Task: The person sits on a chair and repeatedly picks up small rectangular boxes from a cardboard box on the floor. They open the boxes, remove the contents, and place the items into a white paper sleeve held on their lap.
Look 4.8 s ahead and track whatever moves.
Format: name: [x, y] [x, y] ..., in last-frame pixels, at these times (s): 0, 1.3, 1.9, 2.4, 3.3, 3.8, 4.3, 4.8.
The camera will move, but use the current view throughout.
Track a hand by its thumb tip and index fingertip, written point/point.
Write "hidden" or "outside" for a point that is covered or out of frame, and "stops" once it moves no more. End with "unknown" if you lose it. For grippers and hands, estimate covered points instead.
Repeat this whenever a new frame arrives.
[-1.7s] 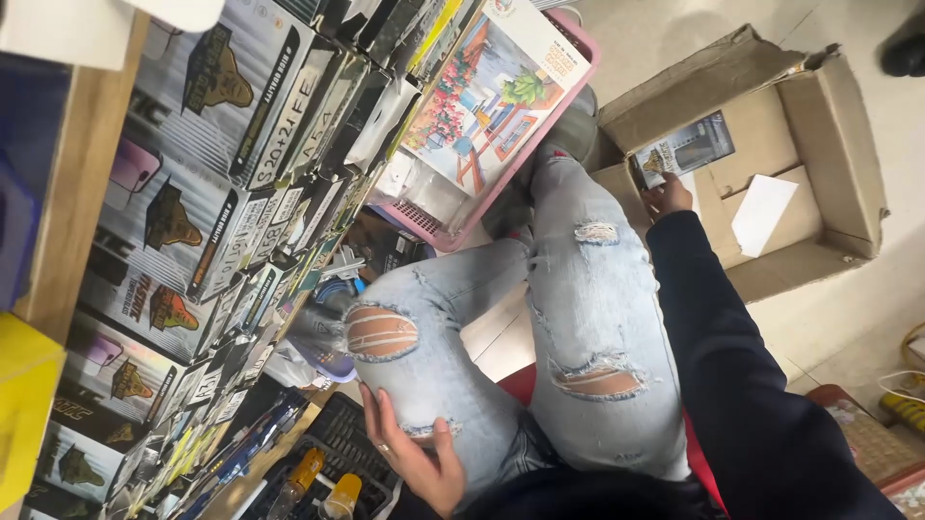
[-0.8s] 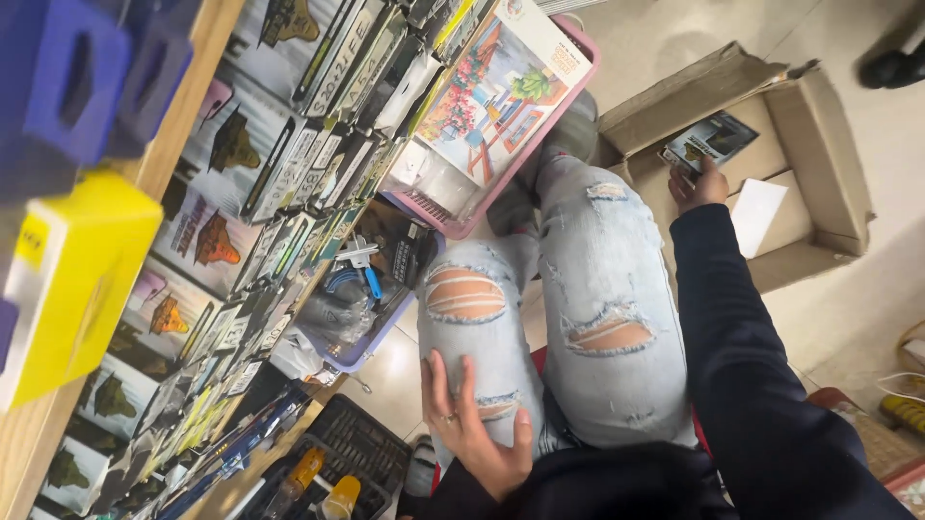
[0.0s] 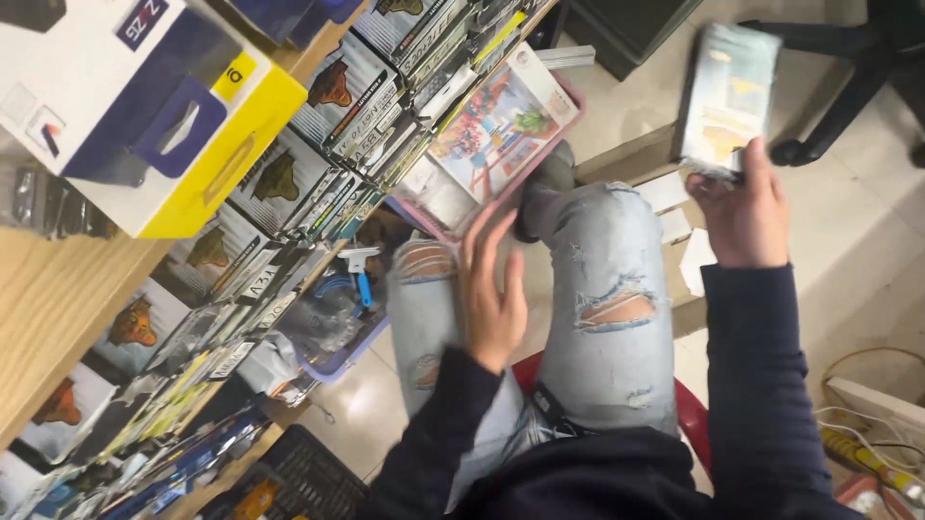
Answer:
small printed screen protector box: [727, 101] [530, 332] [378, 468] [487, 357] [598, 202] [687, 248] [669, 268] hidden
stack of white paper sleeves: hidden hidden [537, 288] [495, 273] [429, 290] [443, 286] [453, 280] [483, 296]
left hand: [511, 251]/[514, 216] [561, 376]/[498, 234] [305, 502]/[292, 494] [442, 313]/[450, 287] [378, 303]/[398, 273] [390, 295]/[412, 267] [403, 292]/[429, 268] [457, 319]/[467, 283]
right hand: [757, 139]/[725, 130] [540, 244]/[511, 247] [544, 264]/[525, 231] [535, 263]/[527, 221] [584, 256]/[642, 204] [692, 249]/[691, 263] [698, 186]/[682, 183] [491, 276]/[483, 237]

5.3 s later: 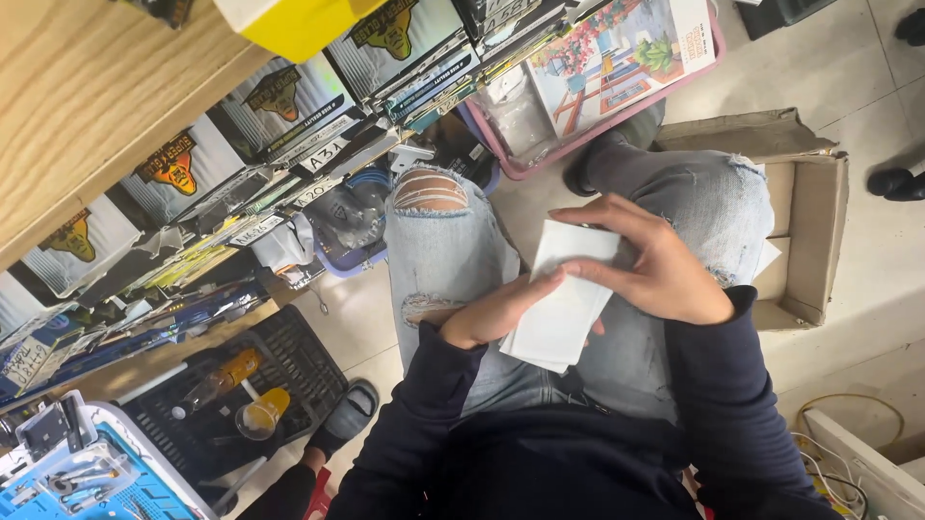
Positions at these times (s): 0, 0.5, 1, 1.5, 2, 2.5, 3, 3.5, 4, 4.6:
stack of white paper sleeves: [561, 295] [528, 265] [520, 238] [536, 250] [539, 248] [537, 244] [536, 241] [547, 246] [538, 250] [544, 347]
white paper sleeve: hidden [573, 253] [592, 241] [576, 259] [581, 269] [580, 272] [579, 270] [588, 278] [582, 271] [551, 298]
black screen protector with gold gorilla logo: hidden hidden hidden hidden hidden hidden [612, 219] [625, 217] [641, 177] [615, 228]
left hand: [540, 274]/[578, 268] [556, 259]/[577, 236] [515, 223]/[455, 167] [576, 275]/[565, 276] [587, 281]/[574, 285] [585, 278]/[558, 292] [587, 277]/[551, 295] [586, 289]/[555, 297] [592, 276]/[557, 297] [553, 288]/[551, 321]
right hand: [568, 267]/[558, 215] [604, 211]/[604, 191] [636, 186]/[638, 169] [610, 203]/[606, 199] [615, 200]/[612, 200] [589, 225]/[597, 216] [586, 222]/[591, 212] [640, 189]/[637, 186] [661, 165]/[649, 139] [645, 207]/[631, 180]

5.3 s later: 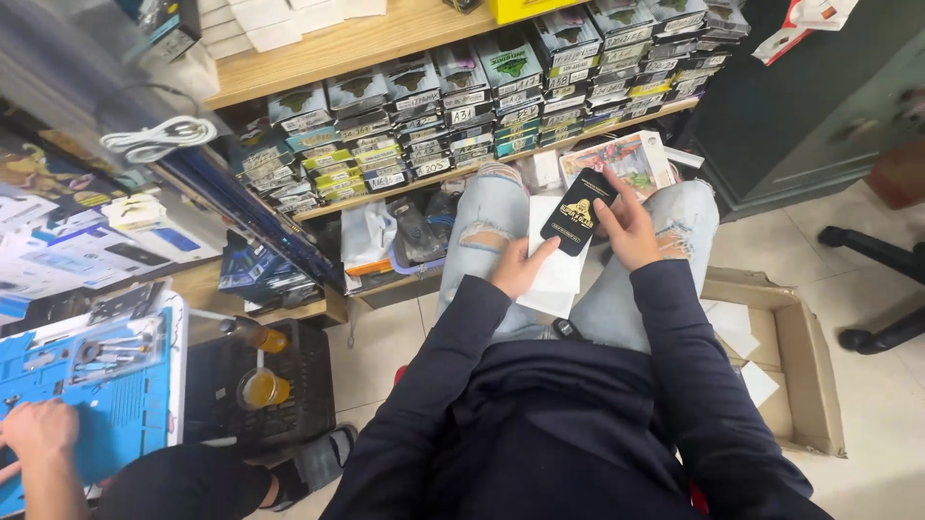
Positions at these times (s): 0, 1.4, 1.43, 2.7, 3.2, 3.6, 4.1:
right hand: [598, 202]/[606, 171] [602, 213]/[598, 187] [597, 216]/[593, 189] [579, 224]/[578, 196] [559, 242]/[547, 221] [609, 205]/[609, 181] [558, 241]/[539, 224]

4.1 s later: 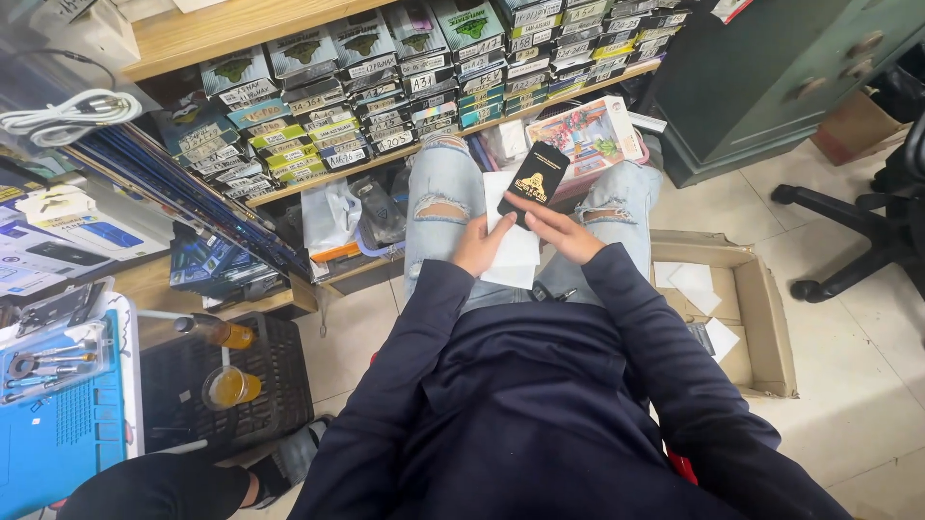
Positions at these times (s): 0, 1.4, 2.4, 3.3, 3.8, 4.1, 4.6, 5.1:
stack of white paper sleeves: [509, 260] [506, 252] [508, 255] [504, 255] [498, 221] [499, 217] [503, 209] [499, 207]
white paper sleeve: [512, 228] [502, 218] [503, 221] [525, 237] [522, 249] stops
black screen protector with gold gorilla logo: [533, 183] [522, 173] [525, 175] [555, 200] [585, 170] [573, 174] [553, 196] [541, 192]
right hand: [526, 212]/[506, 195] [533, 214]/[514, 202] [526, 212]/[505, 201] [542, 196]/[541, 197] [592, 167]/[587, 177] [576, 178]/[574, 181] [549, 196]/[545, 196] [544, 194]/[546, 169]

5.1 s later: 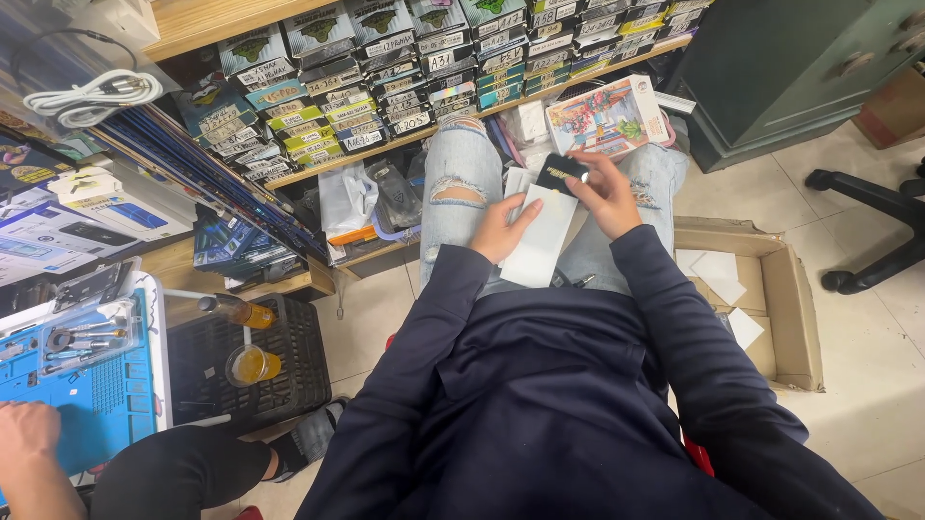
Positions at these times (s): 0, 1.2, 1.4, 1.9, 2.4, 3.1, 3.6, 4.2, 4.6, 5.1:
stack of white paper sleeves: [517, 191] [529, 219] [530, 218] [538, 218] [541, 222] [540, 228] [530, 213] [530, 196] stops
white paper sleeve: [539, 237] [715, 155] [781, 241] [716, 355] [706, 345] hidden hidden hidden hidden hidden
left hand: [544, 200]/[542, 199] [528, 194]/[539, 205] [528, 195]/[541, 206] [538, 193]/[550, 202] [542, 198]/[552, 207] [533, 215]/[548, 206] [542, 203]/[542, 184] [555, 221]/[543, 200] [559, 224]/[544, 206] [552, 210]/[545, 211]
right hand: [564, 178]/[567, 151] [727, 163]/[728, 171] [789, 247]/[789, 270] [721, 358]/[730, 366] [697, 353]/[706, 357] [736, 167]/[729, 162] [562, 186]/[570, 169] [578, 175]/[579, 175] [604, 165]/[602, 169] [616, 156]/[618, 167]

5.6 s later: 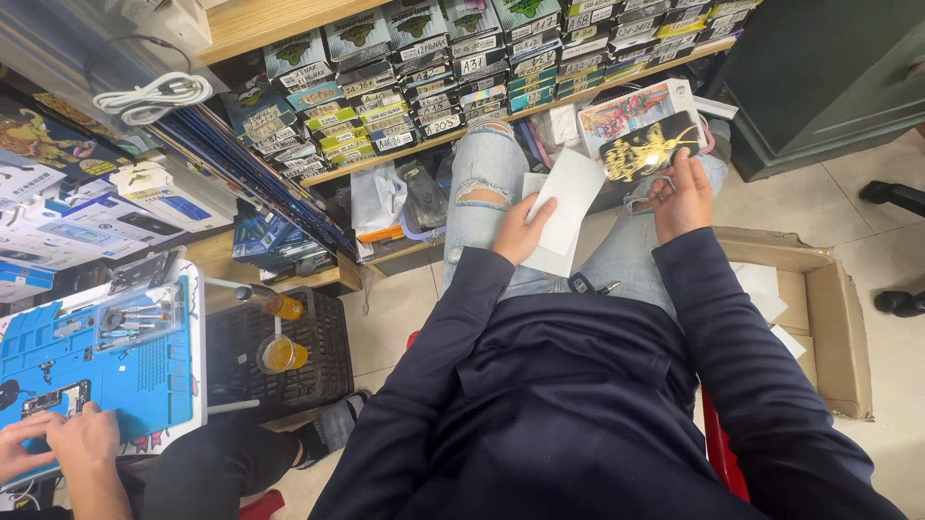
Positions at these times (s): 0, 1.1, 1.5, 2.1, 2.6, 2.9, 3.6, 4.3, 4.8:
white paper sleeve: [565, 201] [542, 184] [547, 183] [560, 182] [556, 186] [559, 188] [548, 183] [549, 183] [541, 180]
black screen protector with gold ant logo: [649, 147] [581, 171] [587, 170] [596, 182] [599, 178] [599, 183] [592, 169] [589, 173] [583, 162]
right hand: [683, 150]/[675, 170] [575, 210]/[560, 186] [589, 193]/[569, 174] [604, 178]/[597, 147] [578, 206]/[561, 191] [614, 174]/[610, 143] [571, 216]/[555, 196] [613, 180]/[609, 148] [576, 215]/[558, 207]

